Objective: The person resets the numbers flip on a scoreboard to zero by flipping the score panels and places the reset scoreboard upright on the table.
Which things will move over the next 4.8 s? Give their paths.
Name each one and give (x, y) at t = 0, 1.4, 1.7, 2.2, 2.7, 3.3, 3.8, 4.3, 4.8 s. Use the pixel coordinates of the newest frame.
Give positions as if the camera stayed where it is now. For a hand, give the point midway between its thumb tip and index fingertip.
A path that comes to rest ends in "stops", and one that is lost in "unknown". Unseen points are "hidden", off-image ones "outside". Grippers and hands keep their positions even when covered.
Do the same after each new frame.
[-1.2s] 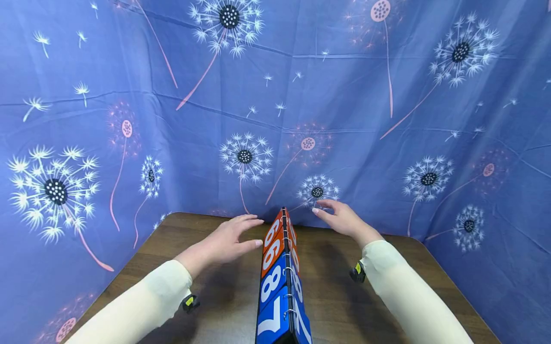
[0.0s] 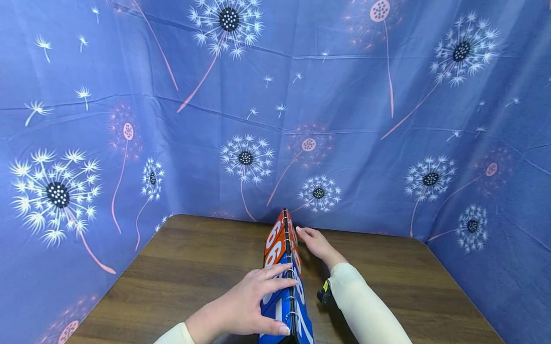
left hand: (299, 307) (301, 311) (301, 313) (301, 313) (302, 320) stops
right hand: (301, 231) (310, 232) (313, 229) (324, 217) (325, 194) (290, 178) (263, 190) (258, 197) (259, 210)

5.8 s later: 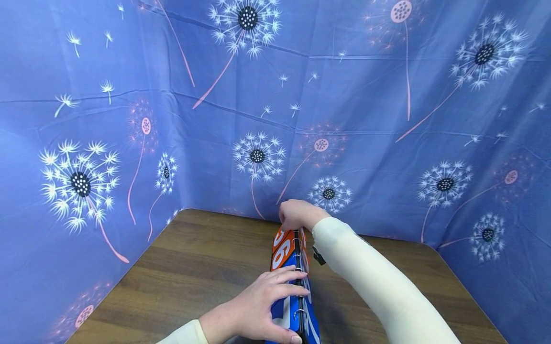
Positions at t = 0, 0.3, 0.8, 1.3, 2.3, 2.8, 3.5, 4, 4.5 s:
right hand: (290, 229) (293, 211) (315, 215) (310, 228) (314, 237) (319, 231) (334, 213) (340, 200) (332, 185)

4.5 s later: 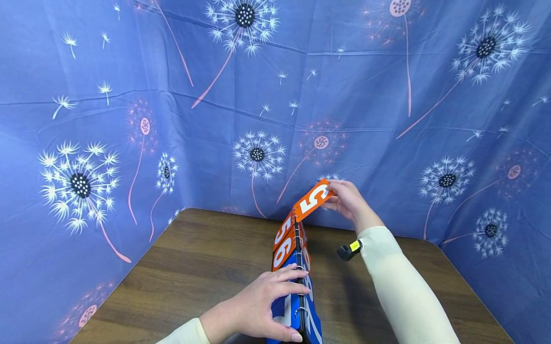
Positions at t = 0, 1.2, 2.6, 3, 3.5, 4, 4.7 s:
right hand: (332, 183) (281, 201) (292, 226) (291, 210) (314, 218) (311, 230) (307, 231)

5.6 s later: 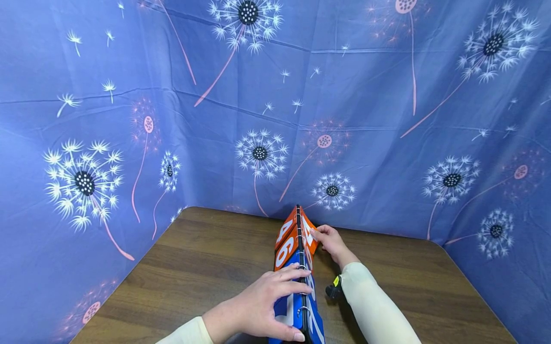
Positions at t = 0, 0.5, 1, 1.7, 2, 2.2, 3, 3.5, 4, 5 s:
right hand: (318, 233) (320, 228) (330, 217) (335, 197) (333, 194) (334, 194) (320, 191) (309, 193) (288, 208) (293, 225)

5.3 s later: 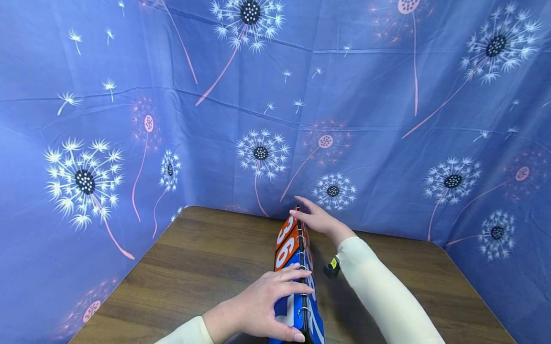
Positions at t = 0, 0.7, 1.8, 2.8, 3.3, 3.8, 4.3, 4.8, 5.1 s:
right hand: (297, 205) (312, 228) (317, 233) (325, 236) (326, 233) (326, 233) (330, 224) (339, 200) (336, 188)

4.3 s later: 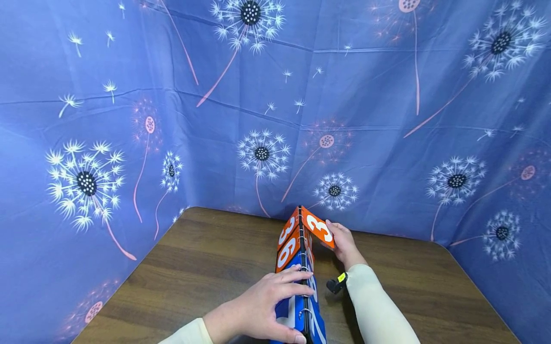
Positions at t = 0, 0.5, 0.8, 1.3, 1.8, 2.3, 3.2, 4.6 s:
right hand: (332, 225) (340, 200) (338, 188) (310, 178) (290, 189) (294, 220) (294, 223) (319, 236)

